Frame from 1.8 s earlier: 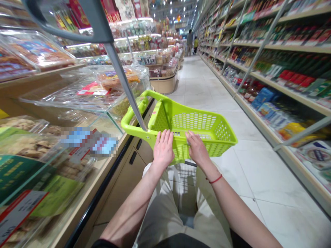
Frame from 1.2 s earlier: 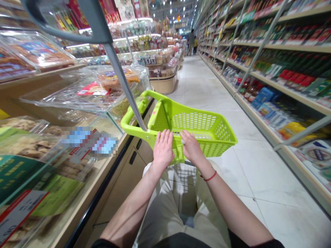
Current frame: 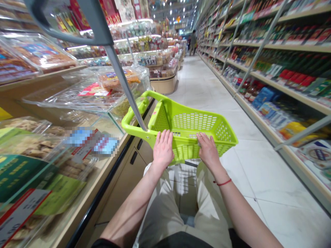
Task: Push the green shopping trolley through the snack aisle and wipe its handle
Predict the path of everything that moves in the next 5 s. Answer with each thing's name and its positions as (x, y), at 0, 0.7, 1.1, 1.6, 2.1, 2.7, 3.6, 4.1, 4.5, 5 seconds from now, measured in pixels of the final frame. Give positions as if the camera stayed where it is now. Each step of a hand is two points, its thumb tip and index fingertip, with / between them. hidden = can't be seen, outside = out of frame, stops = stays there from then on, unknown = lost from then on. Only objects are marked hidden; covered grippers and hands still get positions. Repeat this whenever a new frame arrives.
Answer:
left hand: (169, 147)/(172, 132) (169, 148)/(171, 133) (181, 147)/(186, 132) stops
right hand: (204, 147)/(196, 134) (205, 148)/(197, 135) (197, 146)/(189, 134) (210, 148)/(204, 135) (199, 146)/(190, 134) (201, 147)/(193, 134) (202, 148)/(194, 135) (202, 148)/(195, 134) (213, 149)/(207, 136) (204, 147)/(197, 135)

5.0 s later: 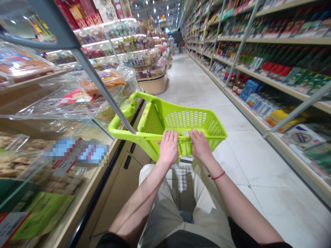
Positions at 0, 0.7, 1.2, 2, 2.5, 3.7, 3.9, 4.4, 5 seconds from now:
right hand: (196, 144)/(188, 132) (197, 144)/(190, 132) (211, 143)/(207, 131) (207, 144)/(201, 132) (219, 144)/(213, 132) (203, 143)/(196, 132) (207, 145)/(199, 132) (207, 144)/(198, 131) (220, 144)/(213, 131)

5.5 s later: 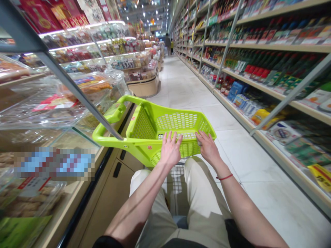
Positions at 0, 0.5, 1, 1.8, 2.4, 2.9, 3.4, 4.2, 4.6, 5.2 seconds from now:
green shopping trolley: (158, 130) (158, 130) (158, 130) (158, 130) (159, 130) (162, 131) (162, 129) (169, 120) (161, 117) (166, 119)
left hand: (177, 149)/(181, 136) (177, 149)/(182, 136) (177, 150)/(182, 136) (177, 150)/(182, 135) (167, 150)/(169, 134) (103, 129)/(98, 122) (140, 137)/(133, 134) (156, 129)/(154, 116) (117, 129)/(113, 115) (145, 122)/(143, 108)
right hand: (204, 146)/(195, 133) (203, 146)/(194, 133) (214, 145)/(206, 133) (214, 145)/(207, 132) (211, 146)/(203, 132) (196, 146)/(189, 132) (195, 134)/(188, 127) (190, 132)/(184, 113) (187, 122)/(180, 117) (197, 124)/(190, 122)

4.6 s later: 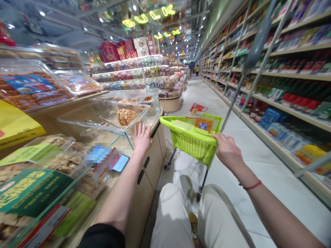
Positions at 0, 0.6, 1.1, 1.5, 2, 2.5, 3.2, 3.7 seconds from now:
green shopping trolley: (192, 135) (197, 138) (202, 143) (198, 145) (192, 146) (194, 145) (198, 146) (201, 143)
small white wipe: hidden hidden hidden hidden hidden (208, 165) (233, 168) (233, 165)
clear plastic bin lid with red label: (198, 113) (198, 113) (198, 113) (198, 113) (198, 113) (198, 113) (198, 113) (173, 131)
left hand: (150, 139)/(150, 127) (175, 137)/(176, 125) (187, 148)/(181, 136) (185, 156)/(178, 145) (178, 157)/(173, 149) (180, 160)/(175, 150) (155, 118)/(155, 118) (172, 125)/(168, 125)
right hand: (220, 145)/(212, 139) (232, 149)/(222, 146) (253, 155)/(240, 151) (256, 155)/(241, 144) (211, 160)/(199, 149) (213, 168)/(209, 149) (236, 165)/(225, 155) (237, 165)/(225, 154)

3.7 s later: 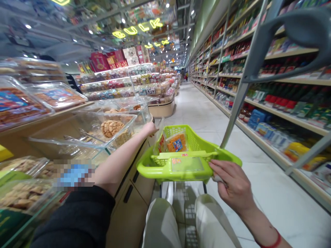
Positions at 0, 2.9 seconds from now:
clear plastic bin lid with red label: (160, 141) (66, 131)
clear box of orange snacks: (176, 143) outside
left hand: (160, 135)/(156, 135) outside

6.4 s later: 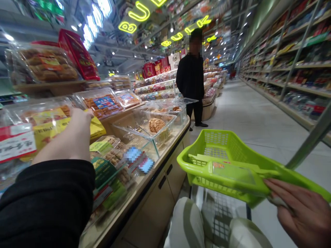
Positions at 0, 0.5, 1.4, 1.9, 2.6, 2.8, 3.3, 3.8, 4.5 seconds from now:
green shopping trolley: (230, 169) (230, 166) (226, 162) (223, 166) (222, 163) (219, 160) (222, 162) (227, 169) (223, 168)
small white wipe: (277, 201) (277, 199) (217, 171) (223, 165) (233, 169) (232, 169) (231, 169) (226, 173) (227, 181)
right hand: (279, 198)/(266, 180) (281, 195)/(266, 181) (217, 172)/(214, 160) (222, 164)/(225, 159) (235, 165)/(232, 158) (209, 160)/(208, 154) (236, 165)/(229, 160) (234, 169)/(231, 171) (229, 179)/(225, 167)

